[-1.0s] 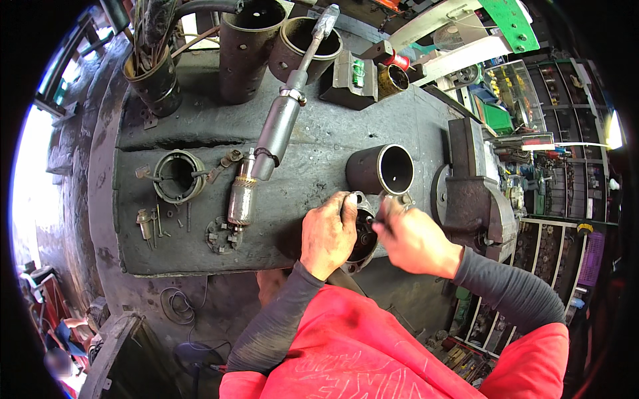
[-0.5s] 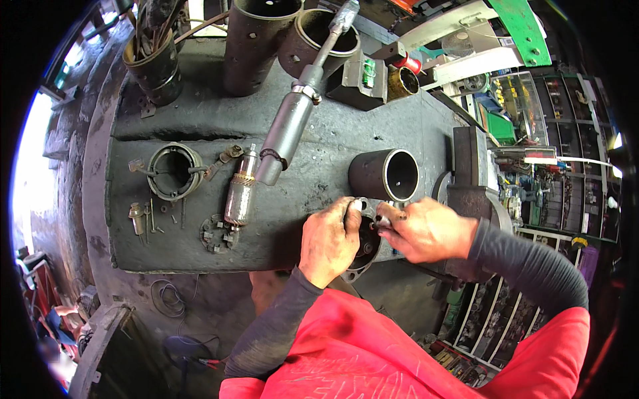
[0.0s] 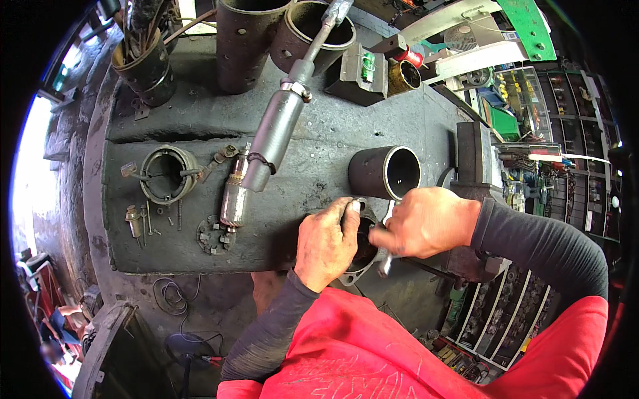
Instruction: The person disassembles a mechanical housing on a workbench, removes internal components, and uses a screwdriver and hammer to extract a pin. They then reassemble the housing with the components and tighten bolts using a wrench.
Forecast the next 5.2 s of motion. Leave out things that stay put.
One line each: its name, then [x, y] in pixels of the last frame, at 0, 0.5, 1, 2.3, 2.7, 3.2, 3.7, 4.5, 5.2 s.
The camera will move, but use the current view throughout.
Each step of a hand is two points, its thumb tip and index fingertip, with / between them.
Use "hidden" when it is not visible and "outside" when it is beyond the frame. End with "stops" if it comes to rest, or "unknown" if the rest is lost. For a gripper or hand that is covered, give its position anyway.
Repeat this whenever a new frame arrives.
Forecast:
gray metal starter housing with pinion gear: [357, 244] [364, 241] [367, 231] [357, 244] stops
Y-shaped socket wrench: [386, 239] [437, 252] [422, 264] [431, 200] stops
blue-handled screwdriver: hidden [405, 223] [405, 223] [405, 223] [423, 222] [473, 262] [435, 270] [443, 263] [466, 250]
left hand: [356, 204]/[353, 201] [353, 201]/[348, 198] [346, 185]/[330, 190] [336, 200]/[324, 199] [350, 223]/[340, 200] [347, 200]/[347, 194] [350, 200]/[348, 195] [350, 200]/[346, 195] [345, 200]/[346, 195]
right hand: [393, 243]/[391, 230] [419, 254]/[418, 255] [399, 268]/[399, 268] [418, 232]/[429, 224] [418, 239]/[424, 234] [466, 263]/[478, 246] [416, 284]/[436, 270] [433, 284]/[438, 274] [461, 248]/[462, 242]

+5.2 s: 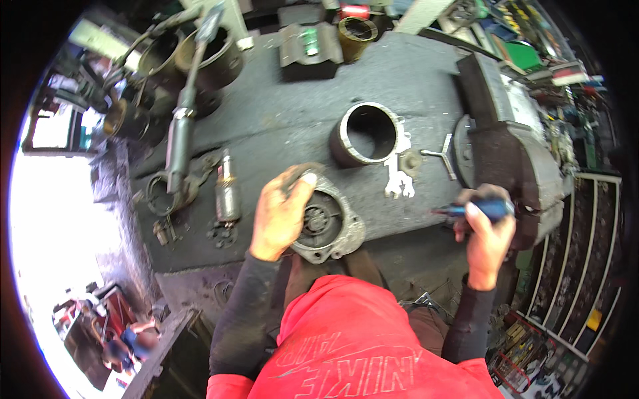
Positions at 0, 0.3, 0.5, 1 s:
blue-handled screwdriver: [473, 209] [440, 173] [428, 162] [444, 185]
left hand: [309, 177]/[318, 171] [301, 178]/[305, 171] [298, 178]/[298, 168] [236, 247]/[242, 237]
right hand: [467, 208]/[474, 200] [432, 166]/[452, 156] [416, 168]/[426, 155] [375, 220]/[378, 196]

